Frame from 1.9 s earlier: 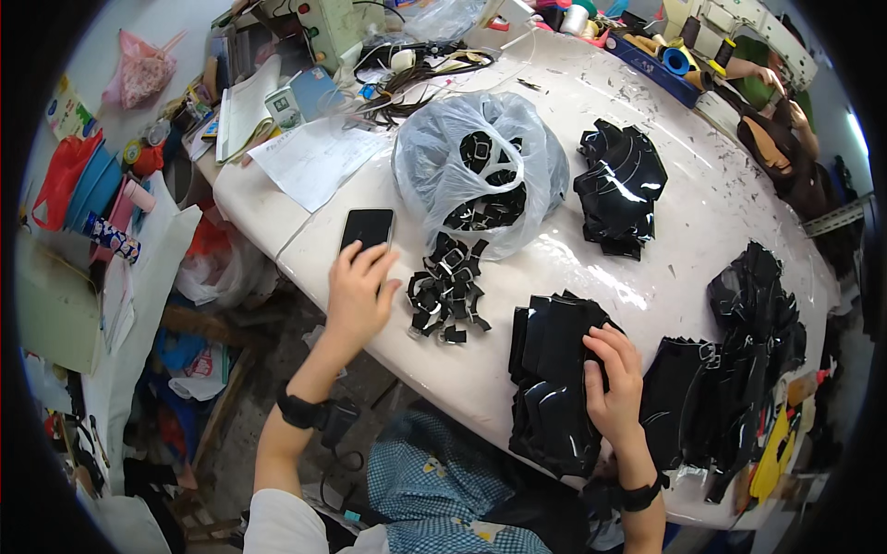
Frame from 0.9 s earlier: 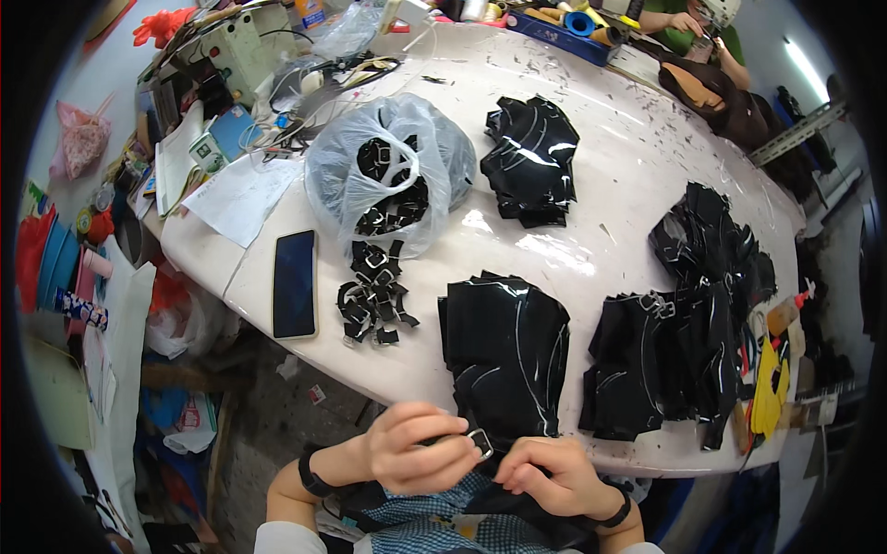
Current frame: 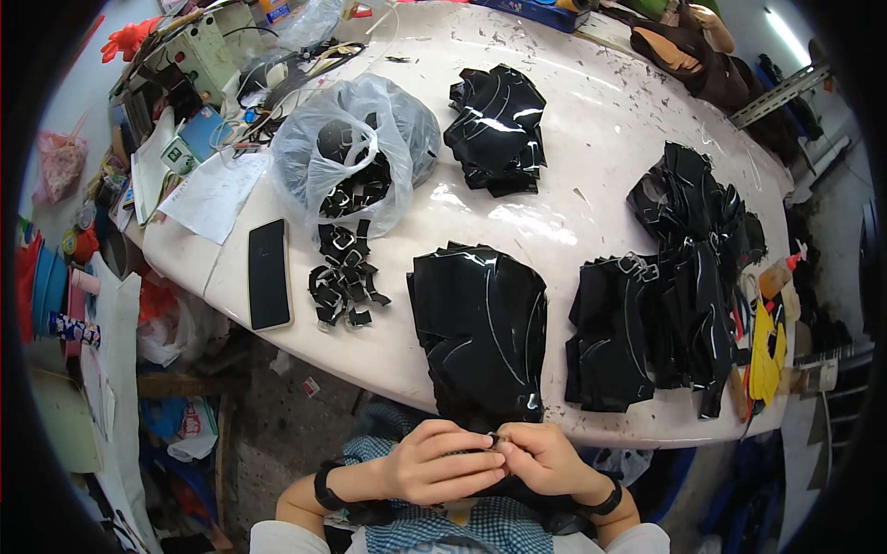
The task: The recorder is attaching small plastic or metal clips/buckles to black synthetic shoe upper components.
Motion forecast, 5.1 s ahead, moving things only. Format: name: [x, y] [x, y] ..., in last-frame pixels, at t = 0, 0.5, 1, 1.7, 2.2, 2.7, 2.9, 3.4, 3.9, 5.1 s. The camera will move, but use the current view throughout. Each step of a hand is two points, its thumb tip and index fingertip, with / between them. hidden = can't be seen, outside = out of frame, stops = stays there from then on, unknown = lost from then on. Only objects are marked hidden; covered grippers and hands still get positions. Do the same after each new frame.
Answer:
metal buckle with black strap: [493, 440] [494, 458] [498, 458] [534, 440] [568, 457] [541, 439] [538, 441] [527, 445] [520, 457] [523, 455]
glossy black shoe upper piece: [484, 335] [484, 335] [484, 335] [490, 334] [494, 443] [495, 454] [496, 456] [492, 460] [497, 483] [483, 490]
left hand: [487, 475]/[493, 465] [483, 459]/[485, 445] [487, 457]/[478, 448] [454, 277]/[441, 265] [497, 434]/[499, 406] [501, 451]/[503, 420] [502, 451]/[502, 422] [497, 450]/[499, 426] [489, 467]/[504, 457] [507, 448]/[505, 439]
right hand: [499, 445]/[495, 453] [502, 467]/[501, 457] [490, 469]/[494, 456] [525, 445]/[532, 442] [557, 455]/[563, 451] [521, 440]/[530, 440] [522, 444]/[533, 440] [517, 434]/[529, 426] [515, 450]/[524, 437] [513, 459]/[521, 444]

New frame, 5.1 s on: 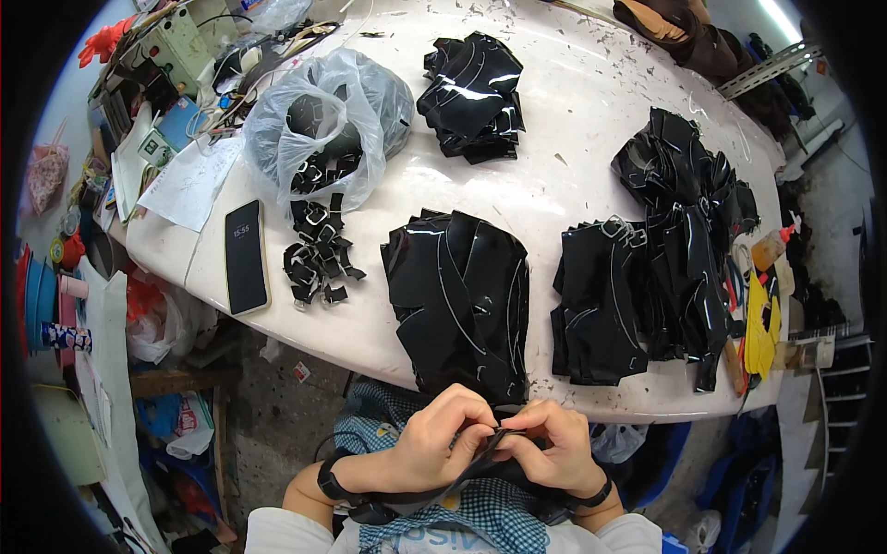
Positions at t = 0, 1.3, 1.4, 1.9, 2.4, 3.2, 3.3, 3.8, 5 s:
metal buckle with black strap: [504, 434] [491, 409] [517, 363] [598, 230] stops
glossy black shoe upper piece: [468, 471] [461, 437] [482, 410] [598, 306] stops
metal buckle with black strap: hidden hidden hidden hidden hidden hidden hidden [351, 239] [494, 415]
left hand: [490, 426]/[488, 416] [448, 427]/[450, 396] [440, 417]/[443, 377] [374, 317]/[377, 308] [338, 239]/[325, 237] [356, 247]/[348, 235] [372, 255]/[363, 236] [353, 250]/[351, 243] [488, 433]/[484, 400]
right hand: [498, 438]/[506, 421] [479, 466]/[481, 452] [510, 433]/[514, 419] [638, 318]/[650, 296] [613, 346]/[621, 330] [579, 373]/[583, 363] [576, 374]/[580, 364] [570, 382]/[573, 374] [507, 417]/[501, 407]

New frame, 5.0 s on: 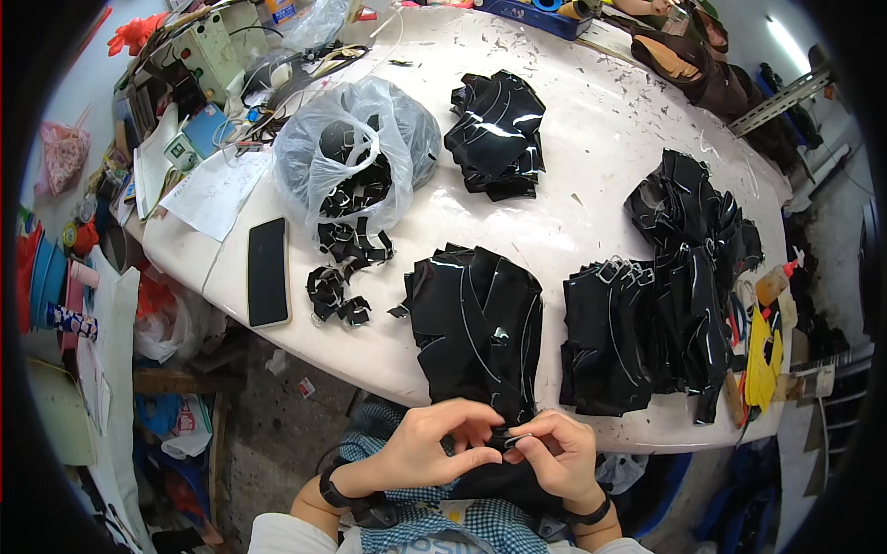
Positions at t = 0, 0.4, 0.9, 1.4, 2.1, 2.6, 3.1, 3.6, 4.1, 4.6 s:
metal buckle with black strap: [504, 438] [513, 443] [533, 437] [532, 436] [534, 423] [527, 425] [521, 444] [531, 445] [517, 452] [516, 434]
glossy black shoe upper piece: [474, 334] [474, 334] [474, 334] [473, 334] [491, 446] [491, 450] [487, 458] [500, 477] [477, 486] [485, 461]
left hand: [497, 454]/[496, 423] [494, 451]/[496, 442] [442, 289]/[431, 256] [434, 290]/[408, 272] [490, 439]/[489, 412] [495, 439]/[489, 416] [491, 451]/[490, 432] [499, 472]/[508, 454] [497, 448]/[500, 440] [490, 466]/[504, 432]
right hand: [516, 440]/[511, 431] [506, 448]/[508, 440] [530, 435]/[530, 432] [539, 434]/[540, 432] [522, 428]/[527, 423] [512, 427]/[520, 423] [508, 450]/[516, 431] [510, 443]/[525, 426] [498, 464]/[510, 440] [509, 443]/[530, 429]

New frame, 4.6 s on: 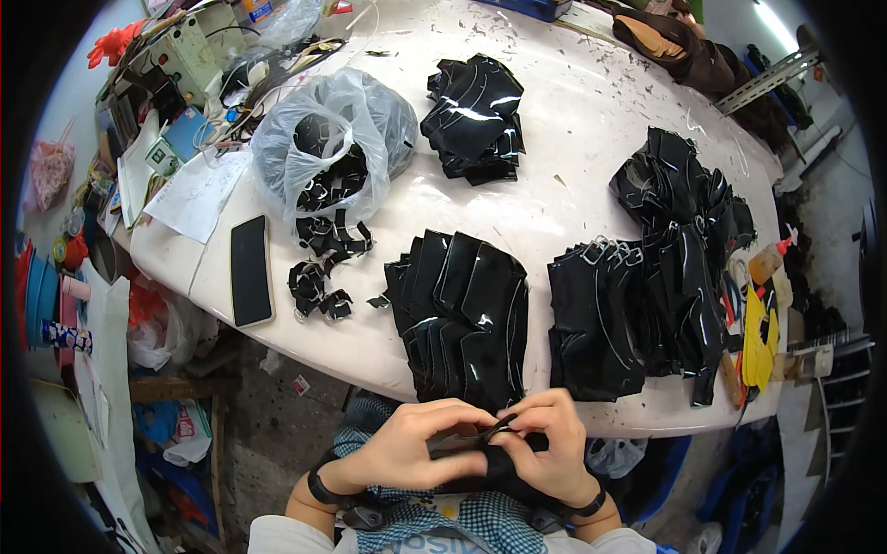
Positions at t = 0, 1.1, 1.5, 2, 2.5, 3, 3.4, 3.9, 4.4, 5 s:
metal buckle with black strap: [499, 425] [605, 251] [613, 253] stops
glossy black shoe upper piece: [474, 453] [578, 326] [593, 324] stops
metal buckle with black strap: [378, 301] [378, 301] [378, 301] [378, 301] [378, 301] [402, 347] [500, 417] [502, 428] [498, 425] [508, 423]
left hand: [478, 458]/[491, 422] [437, 416]/[447, 391] [468, 468]/[496, 453] outside [398, 338]/[411, 320] [390, 354]/[394, 345] [482, 418]/[489, 409] [488, 440]/[499, 417] [479, 421]/[484, 410] [494, 428]/[499, 416]
right hand: [497, 434]/[518, 419] [595, 360]/[599, 348] [597, 332]/[620, 315] [613, 328]/[627, 314] [644, 355]/[658, 331] [558, 401]/[561, 389] [481, 431]/[497, 396] [505, 426]/[501, 412] [508, 424]/[506, 415] [502, 434]/[506, 419]

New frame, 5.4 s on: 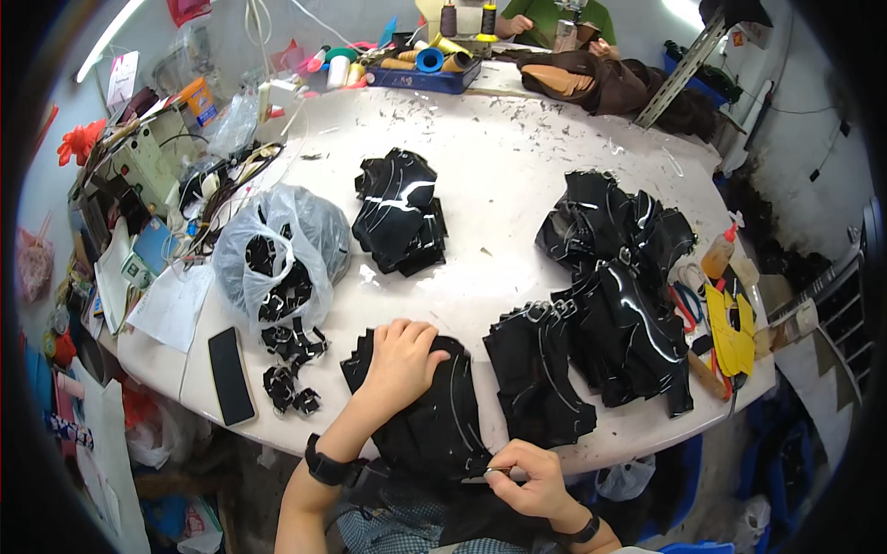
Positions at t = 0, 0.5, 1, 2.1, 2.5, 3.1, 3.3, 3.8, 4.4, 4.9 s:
metal buckle with black strap: [485, 478] [503, 462] [518, 481] [492, 480] [491, 484] [490, 486] [483, 487] [495, 484] [494, 489] [455, 455]
glossy black shoe upper piece: [434, 404] [443, 408] [459, 481] [463, 494] [470, 510] [446, 525] [448, 529] [459, 520] [463, 510] [442, 485]
left hand: [436, 350]/[432, 328] [431, 377]/[421, 363] [460, 472]/[455, 453] [468, 489]/[466, 471] [469, 504]/[476, 488] [473, 492]/[481, 475] [464, 495]/[472, 482] [466, 497]/[472, 478] [470, 499]/[478, 479] [434, 468]/[437, 451]
right hand: [488, 472]/[493, 468] [501, 465]/[506, 461] [507, 484]/[513, 480] [481, 487]/[481, 467] [479, 481]/[484, 465] [481, 495]/[489, 471] [476, 497]/[477, 475] [483, 493]/[496, 476] [496, 485]/[499, 481] [477, 512]/[473, 481]

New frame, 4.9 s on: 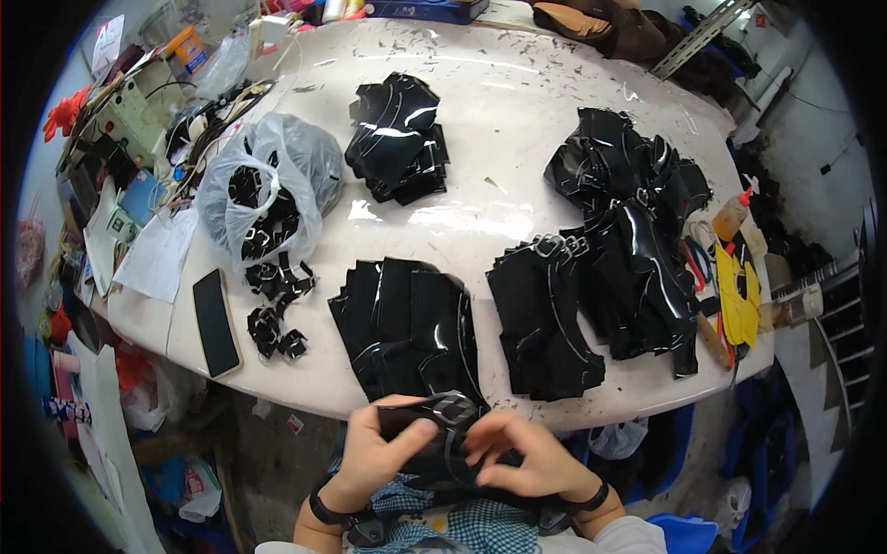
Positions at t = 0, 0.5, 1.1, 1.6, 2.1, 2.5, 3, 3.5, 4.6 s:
metal buckle with black strap: [452, 407] [544, 243] stops
glossy black shoe upper piece: [437, 440] [542, 319] stops
metal buckle with black strap: hidden hidden [309, 272] [444, 434] [468, 470] [483, 462] [497, 440] [501, 430] [517, 447]
glossy black shoe upper piece: [441, 339] [441, 339] [441, 339] [441, 339] [441, 339] [441, 339] [441, 339] [441, 350] [466, 454]
left hand: [429, 423]/[432, 402] [385, 442]/[393, 422] [318, 286]/[313, 277] [424, 439]/[431, 431] [463, 498]/[459, 468] [472, 467]/[470, 456] [474, 423]/[476, 412] [439, 310]/[436, 285] [456, 446]/[456, 420]
right hand: [475, 474]/[471, 438] [566, 335]/[581, 309] [584, 366]/[595, 349] [480, 454]/[458, 450] [479, 464]/[472, 455] [484, 469]/[499, 455] [500, 448]/[504, 440] [510, 434]/[514, 429] [508, 457]/[512, 450]

